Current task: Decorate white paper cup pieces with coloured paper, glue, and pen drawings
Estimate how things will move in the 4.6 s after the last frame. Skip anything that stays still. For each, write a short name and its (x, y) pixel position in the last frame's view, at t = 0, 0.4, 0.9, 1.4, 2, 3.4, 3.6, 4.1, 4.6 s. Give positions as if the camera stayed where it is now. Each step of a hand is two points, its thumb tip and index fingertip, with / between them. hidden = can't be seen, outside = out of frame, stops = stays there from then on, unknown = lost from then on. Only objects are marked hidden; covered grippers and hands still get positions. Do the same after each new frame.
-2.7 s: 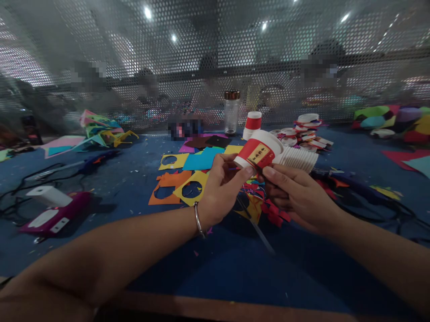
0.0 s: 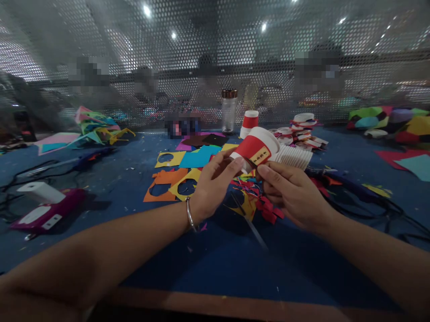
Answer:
left hand: (247, 159)/(242, 153) (250, 163)/(246, 155) (249, 166)/(242, 153) (252, 170)/(244, 151) (251, 162)/(248, 157) (248, 162)/(250, 156) (250, 166)/(251, 158) (251, 172)/(243, 150) (252, 174)/(243, 148)

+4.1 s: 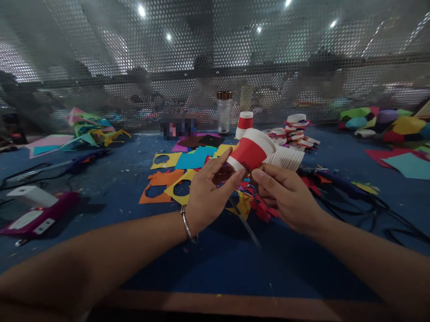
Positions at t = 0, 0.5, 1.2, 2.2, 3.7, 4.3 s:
left hand: (245, 172)/(237, 151) (245, 174)/(237, 149) (244, 172)/(237, 154) (243, 167)/(230, 146) (242, 168)/(223, 148) (241, 168)/(227, 148)

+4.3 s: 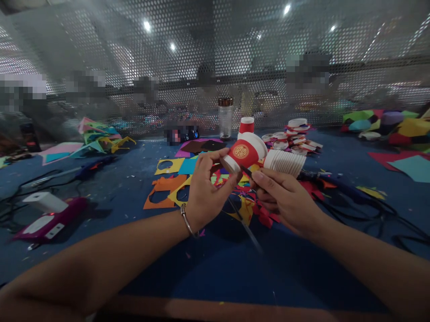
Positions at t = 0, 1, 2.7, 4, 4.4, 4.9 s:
left hand: (242, 174)/(228, 154) (242, 171)/(228, 164) (247, 179)/(231, 165) (246, 175)/(231, 164) (248, 179)/(231, 163) (249, 179)/(231, 163)

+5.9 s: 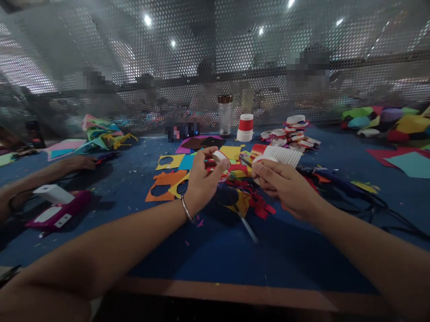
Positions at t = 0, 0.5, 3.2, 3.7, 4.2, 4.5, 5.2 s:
red and white paper cup: (263, 164) (268, 170) hidden hidden hidden hidden hidden
white paper cup base: (220, 159) (218, 159) (229, 202) (229, 202) (230, 202) (237, 187) (249, 178)
small metal scissors: hidden hidden (295, 137) (284, 136) (266, 153) (250, 162) (256, 164)
left hand: (227, 160)/(217, 151) (218, 153)/(215, 153) unknown
right hand: (248, 162)/(258, 180) (240, 205)/(251, 208) (283, 142)/(292, 152) (283, 142)/(289, 151) (259, 155)/(268, 164) (245, 166)/(257, 172) (248, 172)/(251, 174)

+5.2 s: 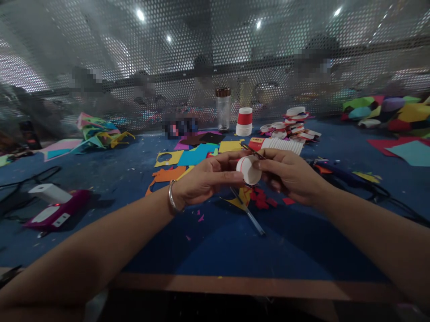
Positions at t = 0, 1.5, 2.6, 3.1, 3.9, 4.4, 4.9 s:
white paper cup base: (249, 170) (234, 161) (235, 163) (235, 162) (233, 161) stops
small metal scissors: (257, 156) (243, 162) (245, 164) (245, 163) (255, 156) (252, 159) (245, 167)
left hand: (249, 175)/(253, 157) (241, 164)/(239, 157) (246, 167)/(240, 159) (243, 166)/(238, 158) (238, 170)/(232, 150) (243, 171)/(238, 149) (241, 177)/(238, 153)
right hand: (248, 165)/(252, 166) (242, 169)/(255, 180) (245, 168)/(264, 186) (248, 163)/(270, 183) (251, 156)/(262, 171) (249, 157)/(258, 171) (244, 167)/(260, 181)

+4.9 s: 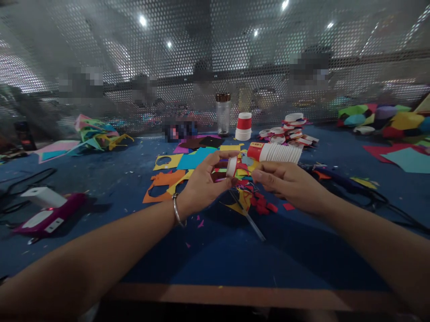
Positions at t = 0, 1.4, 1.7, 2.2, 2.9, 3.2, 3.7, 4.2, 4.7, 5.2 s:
white paper cup base: (232, 167) (231, 165) (234, 167) (235, 168) (232, 185) (237, 199) (239, 204) (236, 186) (236, 182) (237, 186)
small metal scissors: (247, 173) (248, 173) (249, 172) (251, 172) (250, 176) (248, 184) (247, 190) (249, 177) stops
left hand: (242, 182)/(239, 158) (239, 178)/(237, 154) (241, 182)/(243, 159) (241, 182)/(247, 158) (244, 184)/(234, 187) (250, 202)/(242, 203) (252, 207)/(246, 208) (248, 186)/(242, 191) (242, 184)/(246, 186) (248, 187)/(242, 196)
right hand: (246, 172)/(261, 187) (248, 174)/(265, 191) (251, 172)/(267, 188) (252, 172)/(268, 189) (245, 178)/(259, 183) (239, 193)/(249, 193) (242, 197)/(256, 198) (243, 184)/(253, 189) (246, 181)/(257, 193) (246, 187)/(265, 197)

